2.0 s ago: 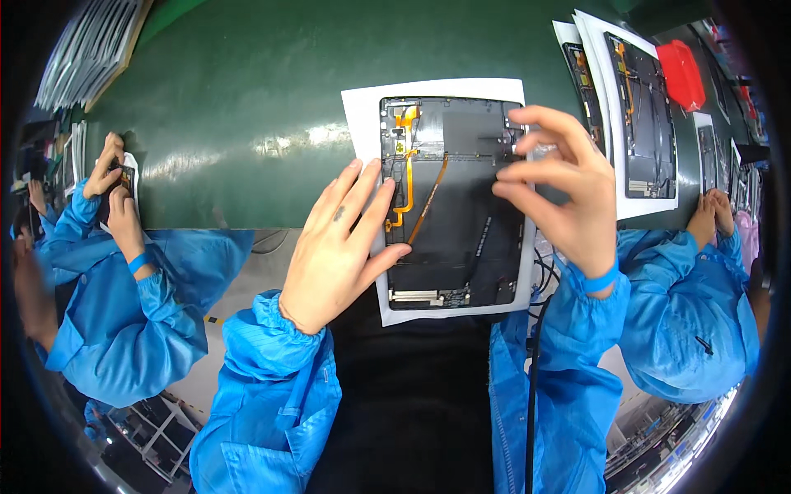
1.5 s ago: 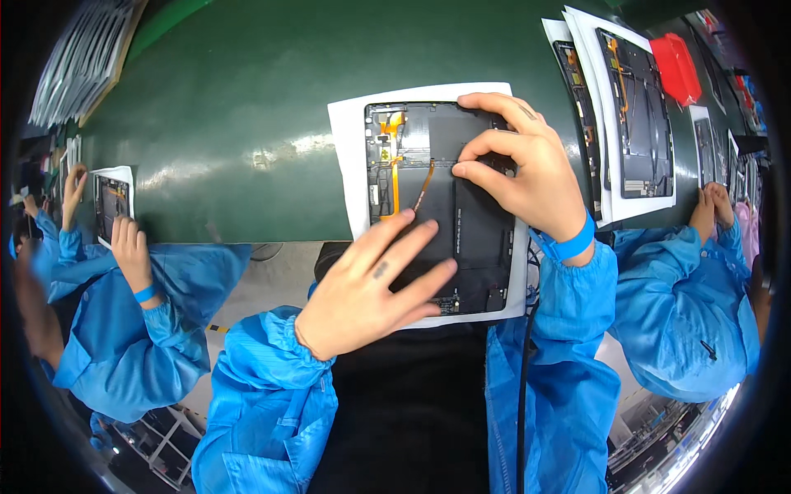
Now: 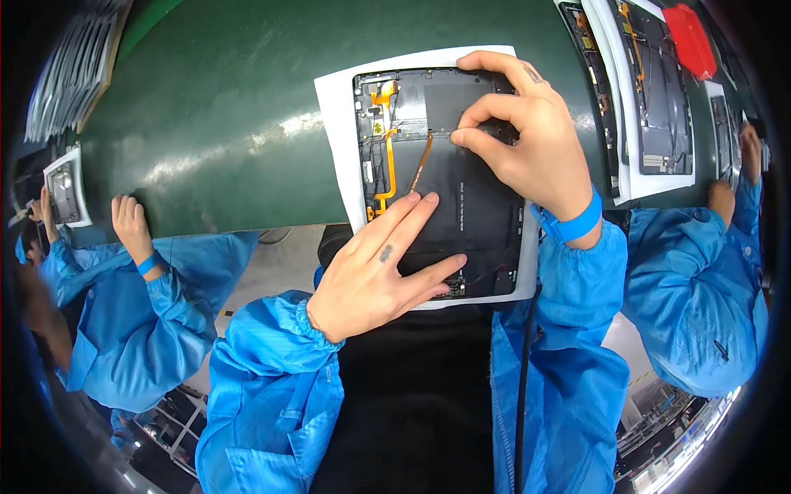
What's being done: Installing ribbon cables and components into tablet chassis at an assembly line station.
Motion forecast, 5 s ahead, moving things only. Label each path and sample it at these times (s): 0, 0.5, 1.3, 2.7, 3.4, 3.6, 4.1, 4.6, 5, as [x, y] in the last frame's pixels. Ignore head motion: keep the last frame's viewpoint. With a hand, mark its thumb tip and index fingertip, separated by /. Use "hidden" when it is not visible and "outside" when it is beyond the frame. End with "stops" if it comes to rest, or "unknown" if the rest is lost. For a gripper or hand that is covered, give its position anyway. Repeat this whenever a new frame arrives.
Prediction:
black tablet chassis on white foam sheet: [438, 180] [438, 180] [438, 180] [434, 162] [255, 44] [253, 33] stops
black tablet chassis on white foam sheet: hidden hidden hidden hidden [663, 100] [663, 100] [663, 100] [686, 105] [574, 103]
black ribbon cable: [461, 205] [462, 202] [465, 201] [451, 178] [261, 57] [260, 36] [259, 48] stops
copper ribbon cable: hidden hidden hidden hidden hidden [661, 100] [661, 100] [599, 97] [529, 101]
black ribbon cable: hidden hidden hidden hidden hidden [678, 110] [678, 110] [646, 113] [599, 119]
left hand: [432, 291]/[457, 261] [442, 272]/[458, 230] [454, 223]/[463, 165] [366, 219]/[371, 214] [334, 175]/[318, 127] [365, 165]/[341, 106] [354, 182]/[356, 165] [357, 179]/[358, 163] [421, 235]/[439, 194]
right hand: [467, 132]/[476, 124] [468, 131]/[475, 126] [484, 107]/[479, 94] [545, 82]/[539, 67] [531, 84]/[526, 71] [537, 112]/[535, 100] [641, 219]/[657, 193] [688, 219]/[684, 211] [516, 249]/[520, 260]

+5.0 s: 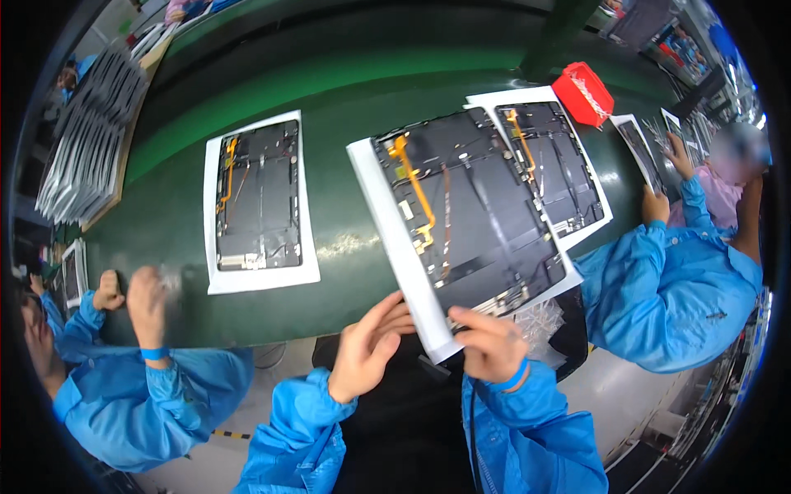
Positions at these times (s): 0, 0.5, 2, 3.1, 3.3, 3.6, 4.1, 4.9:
black tablet chassis on white foam sheet: [467, 216] [431, 271] [419, 289] stops
copper ribbon cable: [447, 222] [418, 275] [413, 297] [405, 319] [404, 318] [408, 317] [406, 318] [411, 303]
black ribbon cable: [489, 219] [450, 275] [432, 302] stops
left hand: [390, 332]/[399, 303] [405, 336]/[406, 314] [378, 355]/[376, 344] [408, 339]/[415, 329] [409, 343]/[415, 331] [408, 347]/[416, 338] [397, 338]/[401, 338] [398, 338]/[398, 308]
right hand: [463, 328]/[462, 331] [437, 395]/[434, 385] [425, 261]/[425, 254] [421, 330]/[416, 320] [424, 329]/[420, 324] [431, 305]/[428, 300] [541, 316]/[528, 306] [421, 269]/[422, 263]

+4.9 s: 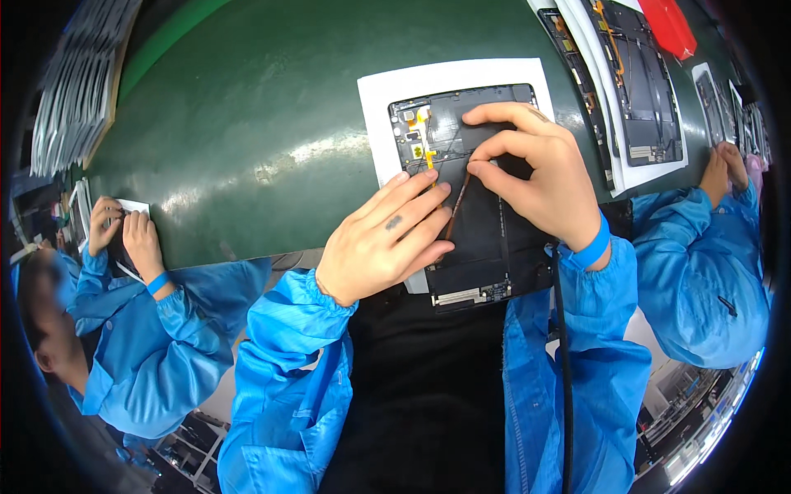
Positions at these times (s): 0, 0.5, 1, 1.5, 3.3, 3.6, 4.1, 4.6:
left hand: [439, 248]/[444, 212] [436, 250]/[449, 221] [440, 252]/[453, 216] [439, 254]/[457, 204] [441, 243]/[465, 161] [440, 245]/[463, 166] [445, 238]/[472, 153] [433, 294]/[451, 293]
right hand: [480, 164]/[482, 157] [480, 159]/[484, 153] [480, 158]/[484, 151] [481, 158]/[484, 150] [514, 145]/[514, 129] [520, 147]/[514, 127] [544, 170]/[533, 141] [505, 149]/[511, 142]

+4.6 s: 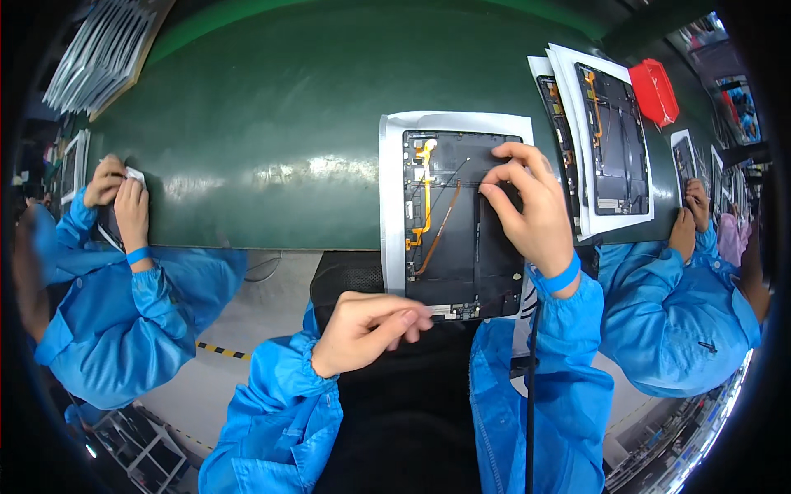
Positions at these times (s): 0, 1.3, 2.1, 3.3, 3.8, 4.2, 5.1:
black ribbon cable: [478, 241] [475, 280] [482, 315] [478, 229] [477, 235] stops
white adhesive backing strip: hidden [476, 273] [580, 303] hidden hidden hidden hidden
left hand: [411, 310]/[427, 313] [466, 314]/[479, 295] [456, 353]/[480, 334] [424, 328]/[454, 272] [429, 335]/[474, 296] [425, 334]/[468, 296] [436, 331]/[460, 283]
right hand: [489, 190]/[495, 184] [491, 288]/[492, 280] [606, 288]/[609, 283] [486, 185]/[491, 174] [482, 184]/[486, 174] [475, 181]/[481, 172] [479, 186]/[479, 176]

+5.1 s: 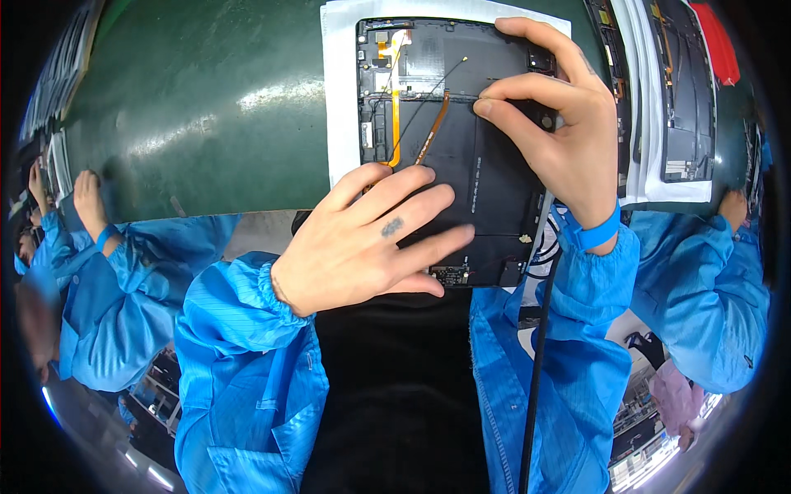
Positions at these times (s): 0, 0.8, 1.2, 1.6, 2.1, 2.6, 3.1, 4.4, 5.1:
black tablet chassis on white foam sheet: [454, 148] [454, 148] [454, 148] [454, 148] [454, 148] [454, 147] [372, 105] [47, 220] [47, 220]
black tablet chassis on white foam sheet: [684, 91] [684, 91] [684, 91] [684, 91] [684, 91] [684, 91] [684, 91] [474, 168] [464, 169]
copper ribbon cable: [429, 138] [429, 138] [429, 138] [429, 138] [429, 138] [418, 152] [323, 91] [162, 100] [162, 100]
black ribbon cable: [477, 179] [478, 187] [475, 186] [478, 176] [481, 170] [474, 174] [387, 129] [208, 92] [208, 92]
copper ribbon cable: hidden hidden hidden hidden hidden hidden [666, 82] [455, 167] [460, 187]
left hand: [426, 293]/[460, 236] [449, 246]/[472, 171] [454, 227]/[477, 156] [454, 212]/[479, 146] [458, 189]/[476, 117] [364, 228]/[365, 191] [276, 156]/[286, 144] [398, 265]/[405, 217] [405, 250]/[448, 253]
right hand: [496, 105]/[496, 91] [503, 105]/[501, 89] [500, 103]/[498, 87] [494, 99]/[493, 69] [527, 71]/[511, 42] [592, 97]/[572, 79] [648, 199]/[665, 180] [510, 237]/[510, 218] [461, 232]/[457, 223]

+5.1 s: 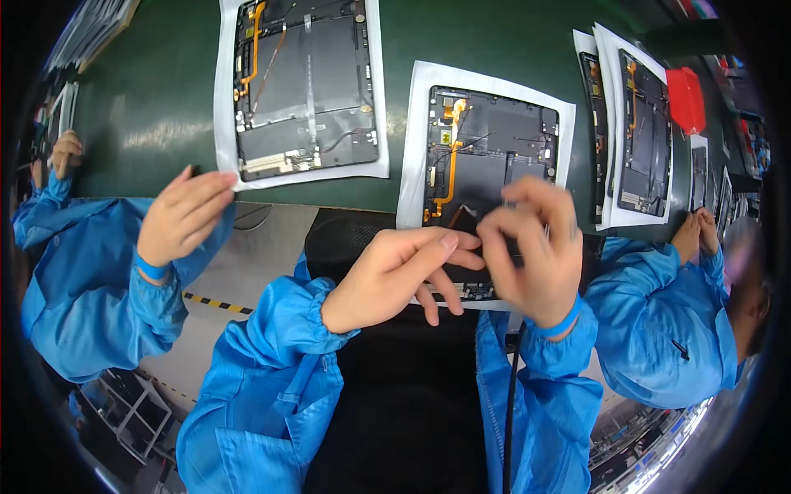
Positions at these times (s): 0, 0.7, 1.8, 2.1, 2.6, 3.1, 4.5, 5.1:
copper ribbon cable: [461, 214] [456, 222] [461, 214] [459, 214] [451, 220] [464, 217] [457, 200] [461, 195]
white adhesive backing strip: hidden [458, 220] [467, 210] [475, 206] hidden hidden hidden hidden
left hand: [447, 238]/[471, 248] [452, 254]/[468, 243] [458, 240]/[475, 229] [456, 242]/[474, 229] [447, 244]/[456, 240] [468, 228]/[464, 222] [433, 245]/[459, 213] [442, 233]/[469, 190]
right hand: [488, 225]/[492, 214] [468, 248]/[470, 235] [479, 229]/[482, 221] [499, 206]/[500, 201] [598, 284]/[598, 278] [484, 221]/[484, 210] [495, 163]/[503, 154] [494, 160]/[503, 149]

